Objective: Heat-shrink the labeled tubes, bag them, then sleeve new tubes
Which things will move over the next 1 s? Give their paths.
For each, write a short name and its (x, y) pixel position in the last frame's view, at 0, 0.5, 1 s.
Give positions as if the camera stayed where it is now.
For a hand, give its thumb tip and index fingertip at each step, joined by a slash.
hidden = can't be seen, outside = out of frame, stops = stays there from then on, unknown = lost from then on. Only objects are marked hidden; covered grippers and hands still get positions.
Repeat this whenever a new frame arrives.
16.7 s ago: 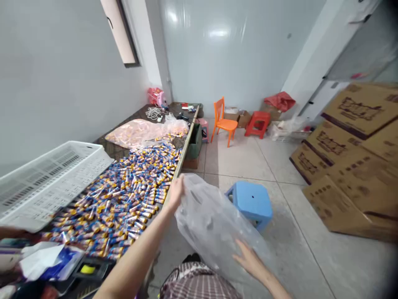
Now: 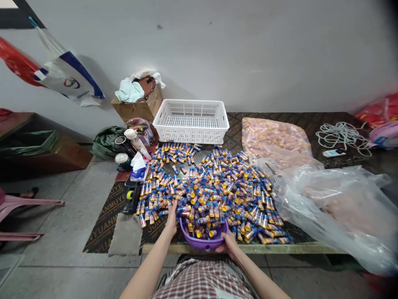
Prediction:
purple dustpan: (203, 228) (203, 217) (229, 213)
right hand: (220, 237)/(219, 227) (225, 225)/(224, 216) (256, 229)/(254, 221)

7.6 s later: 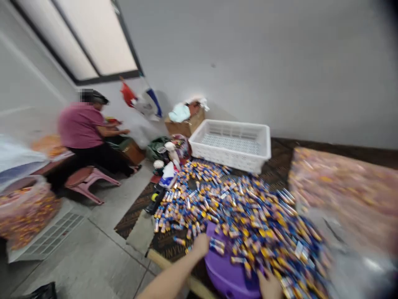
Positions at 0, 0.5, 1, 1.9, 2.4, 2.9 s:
purple dustpan: (231, 267) (232, 270) (232, 270) (232, 270) (230, 282) (229, 277)
pile of blue and yellow labeled tubes: (233, 216) (234, 208) (232, 206) (219, 211) stops
left hand: (212, 243)/(209, 243) (221, 236)/(221, 232) (205, 193)/(200, 191) (231, 220)/(228, 216) (234, 252)/(231, 235) (227, 265)/(230, 248)
right hand: (244, 247)/(246, 242) (267, 231)/(267, 232) (261, 197)/(269, 204) (224, 241)/(230, 228) (249, 295)/(257, 297) outside/(255, 294)

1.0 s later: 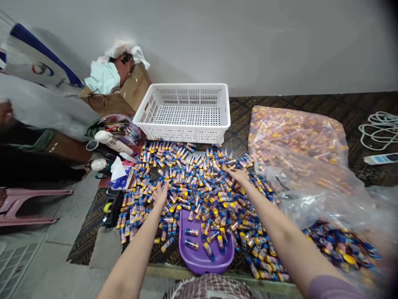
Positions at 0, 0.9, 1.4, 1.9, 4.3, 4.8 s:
clear plastic bag: (345, 233) (345, 233) (345, 233) (345, 233) (349, 267) (342, 264)
purple dustpan: (206, 245) (206, 245) (206, 261) (204, 261) outside outside
pile of blue and yellow labeled tubes: (199, 191) (186, 203) stops
left hand: (169, 185)/(165, 182) (199, 206)/(197, 200) (206, 237)/(202, 221) (199, 258)/(200, 240) (323, 195)/(324, 192) (210, 242)/(209, 234)
right hand: (226, 170)/(234, 172) (195, 232)/(200, 215) (221, 266)/(229, 256) (226, 281)/(227, 257) outside outside

